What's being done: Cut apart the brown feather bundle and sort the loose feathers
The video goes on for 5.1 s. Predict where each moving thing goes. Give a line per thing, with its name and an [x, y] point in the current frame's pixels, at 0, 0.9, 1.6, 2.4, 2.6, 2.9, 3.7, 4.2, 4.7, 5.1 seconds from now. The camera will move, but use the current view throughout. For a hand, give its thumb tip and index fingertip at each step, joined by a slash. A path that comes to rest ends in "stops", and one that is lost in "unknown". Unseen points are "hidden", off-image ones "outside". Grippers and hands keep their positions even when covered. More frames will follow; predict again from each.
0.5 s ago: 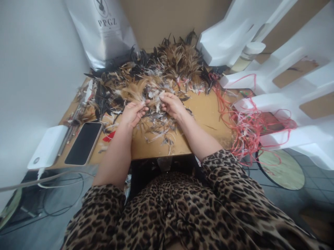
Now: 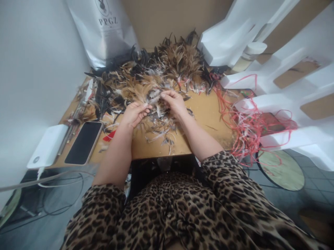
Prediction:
bunch of brown feathers: [140, 96] [146, 97] [148, 97] [149, 97] [149, 97] [149, 97] [137, 93] [142, 94] [148, 97] [145, 96]
brown feather with pale fluffy base: [156, 99] [155, 109] hidden hidden hidden hidden hidden hidden hidden hidden
left hand: [149, 105]/[148, 107] [151, 109]/[150, 110] [153, 107]/[153, 107] [155, 107]/[153, 109] [156, 107]/[154, 109] [156, 108]/[154, 110] [148, 102]/[146, 105] [151, 103]/[150, 105] [153, 106]/[153, 108] [152, 105]/[151, 106]
right hand: [161, 94]/[162, 94] [156, 112]/[159, 113] [153, 99]/[159, 104] [152, 100]/[157, 105] [152, 101]/[157, 106] [152, 102]/[157, 106] [158, 115]/[160, 116] [157, 101]/[161, 103] [154, 101]/[158, 103] [154, 101]/[156, 99]

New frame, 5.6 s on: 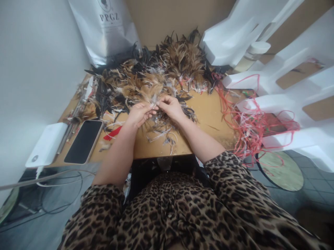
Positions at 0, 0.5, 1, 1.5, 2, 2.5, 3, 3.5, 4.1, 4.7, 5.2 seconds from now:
bunch of brown feathers: [150, 95] [149, 95] [136, 90] [135, 90] [135, 90] [136, 90] [142, 93] [147, 95] [150, 95] stops
brown feather with pale fluffy base: hidden hidden hidden hidden [159, 106] [161, 99] [158, 99] [155, 100] hidden hidden hidden
left hand: [156, 105]/[155, 106] [155, 104]/[154, 108] [147, 98]/[146, 101] [146, 98]/[144, 101] [146, 99]/[145, 101] [148, 99]/[146, 102] [152, 102]/[151, 105] [154, 104]/[153, 107] stops
right hand: [156, 102]/[160, 104] [159, 101]/[159, 102] [159, 106]/[160, 107] [157, 112]/[157, 113] [163, 109]/[161, 107] [162, 100]/[164, 101] [161, 99]/[165, 101] [157, 103]/[160, 104] [156, 106]/[157, 108] stops

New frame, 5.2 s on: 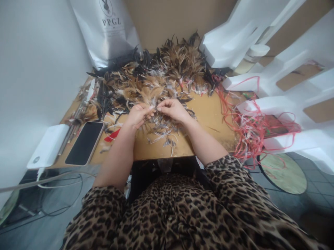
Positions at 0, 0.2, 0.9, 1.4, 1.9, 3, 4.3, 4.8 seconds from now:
right hand: [157, 109]/[158, 108] [157, 111]/[157, 108] [156, 105]/[161, 106] [154, 107]/[157, 105] [156, 104]/[160, 106] [156, 104]/[159, 106] [155, 105]/[160, 106] [150, 110]/[154, 108]

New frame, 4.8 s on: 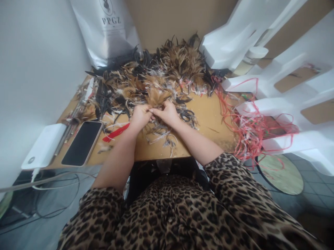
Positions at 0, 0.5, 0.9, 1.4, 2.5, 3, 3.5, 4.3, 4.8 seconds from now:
bunch of brown feathers: [157, 98] [158, 96] [134, 90] [135, 91] [133, 91] [129, 98] [132, 92] [135, 92] [135, 92]
dark feather: hidden hidden hidden hidden [170, 91] [112, 83] hidden hidden hidden
left hand: [153, 112]/[155, 115] [157, 109]/[156, 112] [144, 98]/[144, 101] [146, 99]/[145, 102] [144, 99]/[143, 101] [147, 103]/[145, 104] [143, 99]/[143, 101] [146, 101]/[146, 102] [146, 101]/[146, 102]

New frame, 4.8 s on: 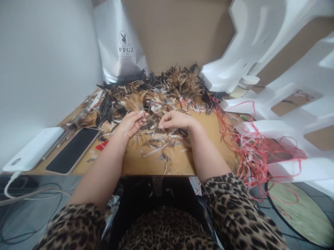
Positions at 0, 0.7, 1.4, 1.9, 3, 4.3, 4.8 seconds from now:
bunch of brown feathers: [135, 103] [135, 104] [137, 103] [145, 106] [130, 100] [134, 101] [138, 104]
left hand: [145, 113]/[145, 113] [145, 113]/[145, 114] [147, 113]/[146, 114] [151, 117]/[151, 119] [139, 108]/[137, 109] [144, 111]/[144, 113] [147, 113]/[146, 114]
right hand: [160, 127]/[160, 128] [156, 113]/[156, 114] [155, 112]/[157, 113] [155, 116]/[154, 118] [150, 126]/[147, 124] [148, 110]/[151, 117] [149, 110]/[153, 114]

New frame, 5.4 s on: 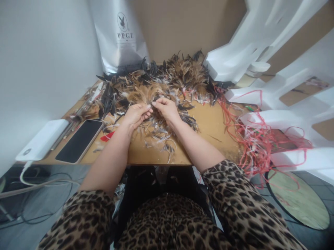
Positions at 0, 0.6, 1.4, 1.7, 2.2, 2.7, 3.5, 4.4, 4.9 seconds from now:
bunch of brown feathers: [145, 96] [137, 93] [136, 92] [136, 92] [137, 92] [137, 92] [137, 91] [145, 97] [146, 97]
small dark brown feather: hidden hidden [154, 108] [152, 111] [151, 108] [150, 108] [150, 105] [156, 99] [157, 99]
left hand: [152, 107]/[151, 109] [147, 102]/[146, 105] [146, 101]/[145, 104] [147, 101]/[145, 105] [147, 102]/[148, 104] [147, 101]/[147, 103] [147, 101]/[147, 103] [152, 107]/[152, 109] [153, 108]/[152, 111]
right hand: [151, 102]/[156, 104] [158, 115]/[155, 113] [155, 108]/[157, 110] [152, 112]/[155, 114] [151, 108]/[154, 110] [151, 108]/[152, 108] [150, 103]/[151, 109] [153, 102]/[158, 108] [156, 97]/[159, 103]

